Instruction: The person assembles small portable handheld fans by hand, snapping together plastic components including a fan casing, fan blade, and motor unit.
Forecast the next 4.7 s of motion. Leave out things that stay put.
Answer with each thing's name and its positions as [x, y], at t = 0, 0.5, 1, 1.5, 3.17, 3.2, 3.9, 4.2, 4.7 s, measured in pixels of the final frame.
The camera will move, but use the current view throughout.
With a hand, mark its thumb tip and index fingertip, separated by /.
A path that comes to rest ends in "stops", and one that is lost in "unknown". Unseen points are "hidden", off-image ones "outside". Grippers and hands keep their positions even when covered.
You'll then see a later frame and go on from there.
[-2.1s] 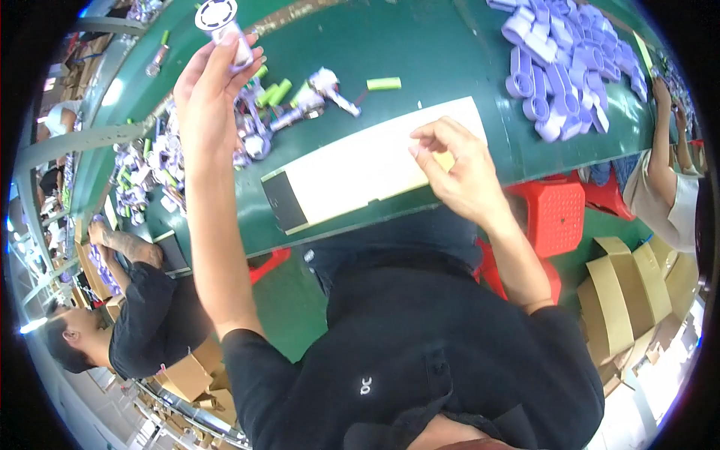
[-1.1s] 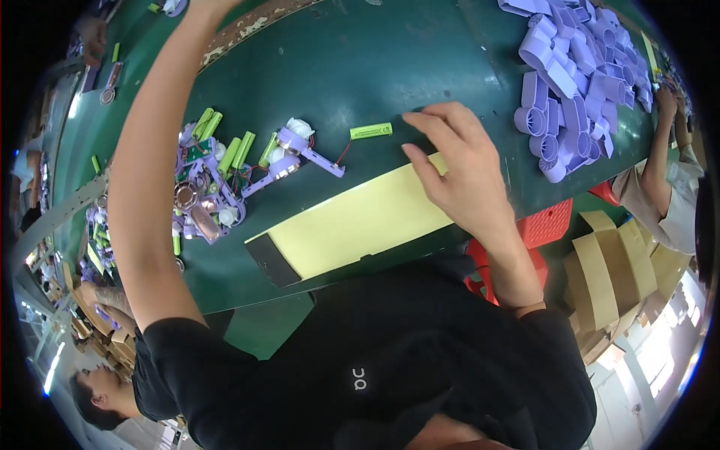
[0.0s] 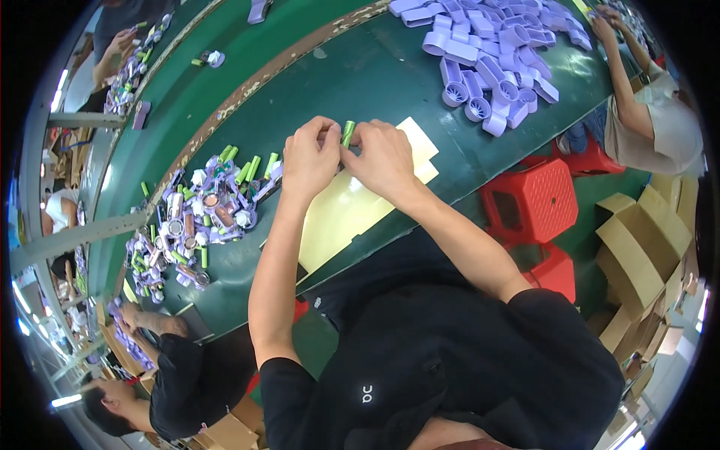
purple fan casing: hidden hidden [342, 39] [268, 222] [319, 191] [320, 191] [333, 194] stops
fan motor unit with wired green battery: [341, 137] [342, 149] [329, 161] [335, 160] [357, 211] [357, 215] [374, 229] stops
left hand: [334, 128]/[333, 132] [412, 63]/[409, 46] [328, 26]/[332, 25] [246, 213]/[248, 195] [286, 200]/[301, 164] [288, 200]/[303, 163] [344, 217]/[306, 170] [349, 216]/[291, 178] [359, 213]/[290, 179]
right hand: [342, 147]/[360, 147] [351, 145]/[356, 148] [344, 157]/[355, 154] [352, 150]/[360, 150] [369, 188]/[371, 180] [368, 197]/[370, 188] [362, 206]/[368, 203] stops

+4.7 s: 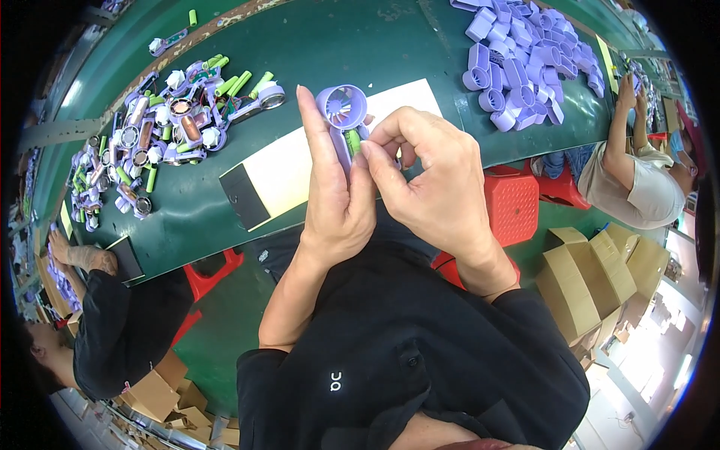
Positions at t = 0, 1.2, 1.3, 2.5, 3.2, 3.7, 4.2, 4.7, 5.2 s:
purple fan casing: [345, 124] [355, 130] [355, 131] [342, 134] [246, 238] [260, 223] [259, 223] [278, 205] [315, 179]
fan motor unit with wired green battery: [371, 171] [374, 180] [374, 180] [372, 180] [273, 265] [284, 245] [284, 245] [311, 231] [349, 215]
black adhesive foam pad: [233, 179] [233, 179] [233, 179] [233, 179] [233, 179] [233, 179] [240, 192] [280, 226] [329, 201]
left hand: [365, 152]/[298, 91] [360, 171]/[324, 93] [361, 171]/[322, 94] [345, 167]/[305, 98] [259, 261]/[224, 213] [272, 245]/[236, 204] [271, 245]/[234, 206] [291, 235]/[244, 180] [330, 213]/[290, 151]
right hand: [376, 147]/[382, 142] [384, 151]/[390, 147] [382, 153]/[390, 150] [360, 155]/[374, 110] [259, 181]/[259, 168] [255, 172]/[250, 161] [253, 189]/[258, 181] [296, 220]/[303, 208] [338, 194]/[340, 184]

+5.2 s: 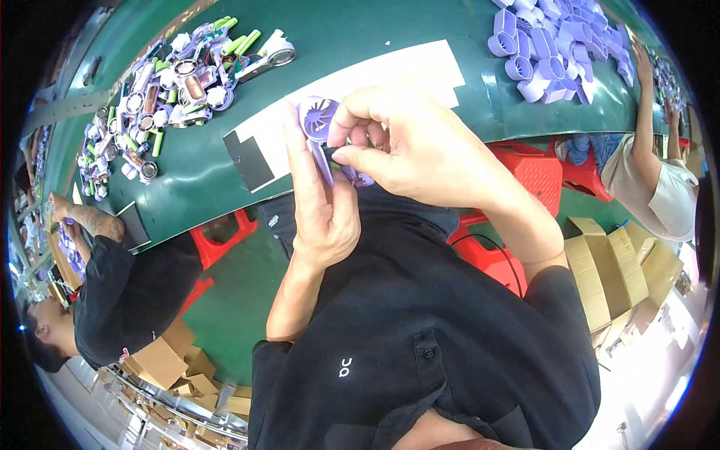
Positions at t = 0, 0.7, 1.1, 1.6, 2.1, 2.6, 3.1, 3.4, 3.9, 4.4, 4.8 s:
purple fan casing: [322, 135] [332, 123] [325, 120] [325, 118] [324, 120] [317, 117] [313, 114] [315, 114] [319, 115] [325, 106] [334, 109]
fan motor unit with wired green battery: [358, 175] [369, 161] [367, 159] [367, 157] [366, 164] [361, 162] stops
black adhesive foam pad: [333, 156] [346, 137] [340, 132] [373, 134] [345, 148] [337, 144] [335, 143] [333, 142] [331, 141] [331, 126] [339, 124]
left hand: [337, 174]/[294, 105] [343, 157]/[298, 93] [340, 152]/[290, 92] [338, 155]/[284, 96] [335, 164]/[291, 93] [334, 153]/[289, 88] [333, 148]/[285, 87] [337, 141]/[294, 88] [339, 135]/[293, 85] [339, 131]/[295, 78] [349, 133]/[303, 79]
right hand: [345, 151]/[347, 140] [363, 139]/[362, 122] [364, 134]/[355, 108] [393, 132]/[399, 112] [372, 133]/[375, 126] [346, 133]/[350, 126] [341, 135]/[334, 123] [337, 131]/[333, 119] [339, 137]/[343, 130] [347, 131]/[346, 110] [353, 129]/[359, 67]

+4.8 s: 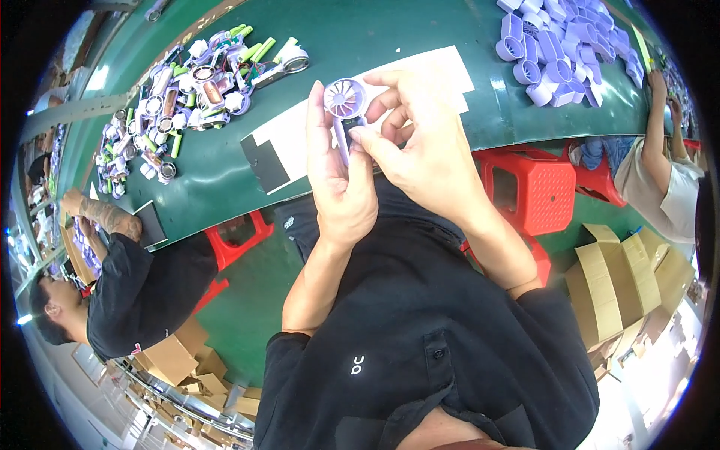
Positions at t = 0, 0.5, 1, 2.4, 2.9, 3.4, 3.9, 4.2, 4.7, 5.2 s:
purple fan casing: [347, 115] [336, 118] [343, 118] [324, 128] [332, 135] [320, 118] [322, 129] [319, 121] [331, 131] [341, 112]
black adhesive foam pad: [351, 129] [342, 134] [347, 134] hidden hidden [337, 131] [341, 141] [337, 134] [355, 145] [358, 136]
left hand: [361, 138]/[316, 86] [351, 138]/[306, 92] [354, 167]/[311, 85] [361, 138]/[286, 119] [371, 146]/[296, 131] [356, 136]/[270, 102] [375, 142]/[272, 117] [376, 139]/[271, 109] [388, 146]/[284, 121] [367, 151]/[313, 87]
right hand: [365, 134]/[369, 75] [346, 123]/[349, 107] [375, 128]/[368, 102] [354, 168]/[343, 134] [367, 151]/[358, 136] [359, 139]/[358, 115] [362, 157]/[352, 127] [365, 153]/[354, 122] [375, 155]/[361, 134] [373, 149]/[377, 143]

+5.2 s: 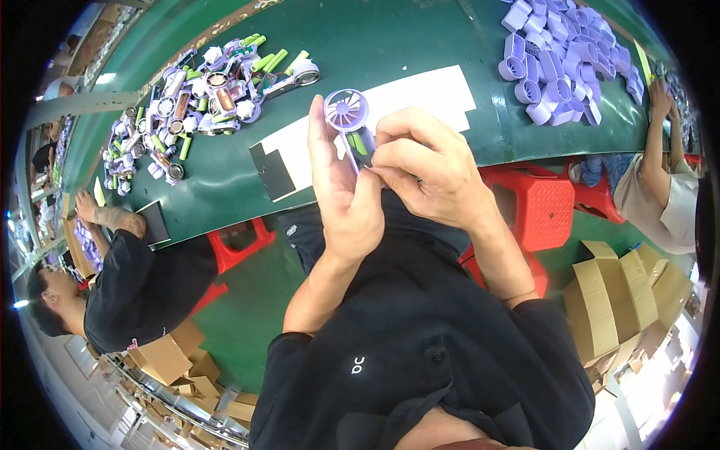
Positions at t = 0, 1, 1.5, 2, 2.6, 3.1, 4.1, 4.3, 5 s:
purple fan casing: [350, 126] [346, 128] [345, 128] [339, 129] [338, 125] [343, 123] [357, 127] [366, 125] [351, 117]
black adhesive foam pad: [366, 150] [370, 158] [360, 153] [353, 152] [349, 148] [350, 141] hidden hidden [354, 133]
left hand: [373, 165]/[325, 100] [368, 161]/[314, 100] [368, 166]/[318, 101] [360, 165]/[313, 103] [362, 156]/[313, 103] [359, 151]/[312, 100] [358, 150]/[329, 100] [363, 145]/[340, 96] [332, 144]/[335, 87]
right hand: [379, 163]/[383, 158] [389, 154]/[391, 138] [375, 146]/[379, 138] [367, 143]/[368, 138] [361, 139]/[366, 137] [366, 150]/[362, 142] [367, 137]/[355, 106] [370, 134]/[366, 105] [387, 185]/[364, 156]

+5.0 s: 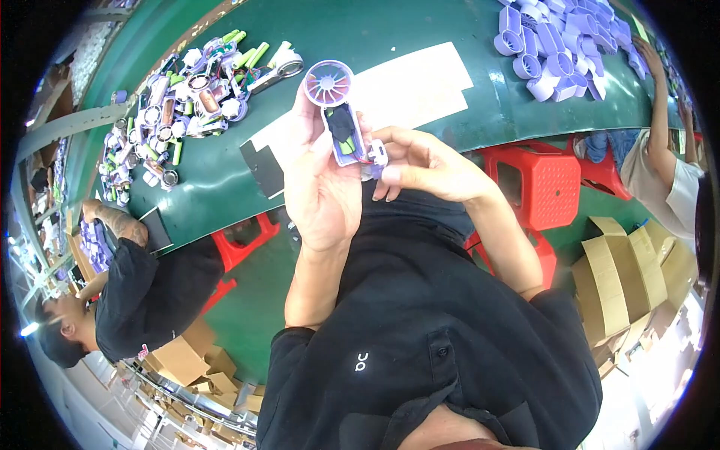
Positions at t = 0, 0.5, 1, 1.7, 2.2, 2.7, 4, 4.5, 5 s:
purple fan casing: [335, 108] [341, 113] [362, 124] [361, 123] [347, 118] [348, 120] [376, 125] [413, 138] [421, 141]
fan motor unit with wired green battery: [375, 160] [400, 148] [396, 132] [393, 134] [384, 136] [385, 132] [403, 126] [431, 150] [440, 155]
left hand: [316, 139]/[316, 77] [328, 133]/[305, 91] [357, 147]/[335, 101] [347, 127]/[355, 98] [358, 139]/[345, 95] [370, 142]/[346, 95] [390, 151]/[351, 87] [423, 184]/[402, 121] [423, 173]/[403, 120]
right hand: [381, 175]/[355, 146] [412, 138]/[403, 114] [401, 140]/[403, 91] [398, 140]/[396, 88] [389, 142]/[386, 93] [391, 137]/[386, 93] [406, 123]/[395, 76] [434, 70]/[442, 95] [448, 70]/[430, 94]

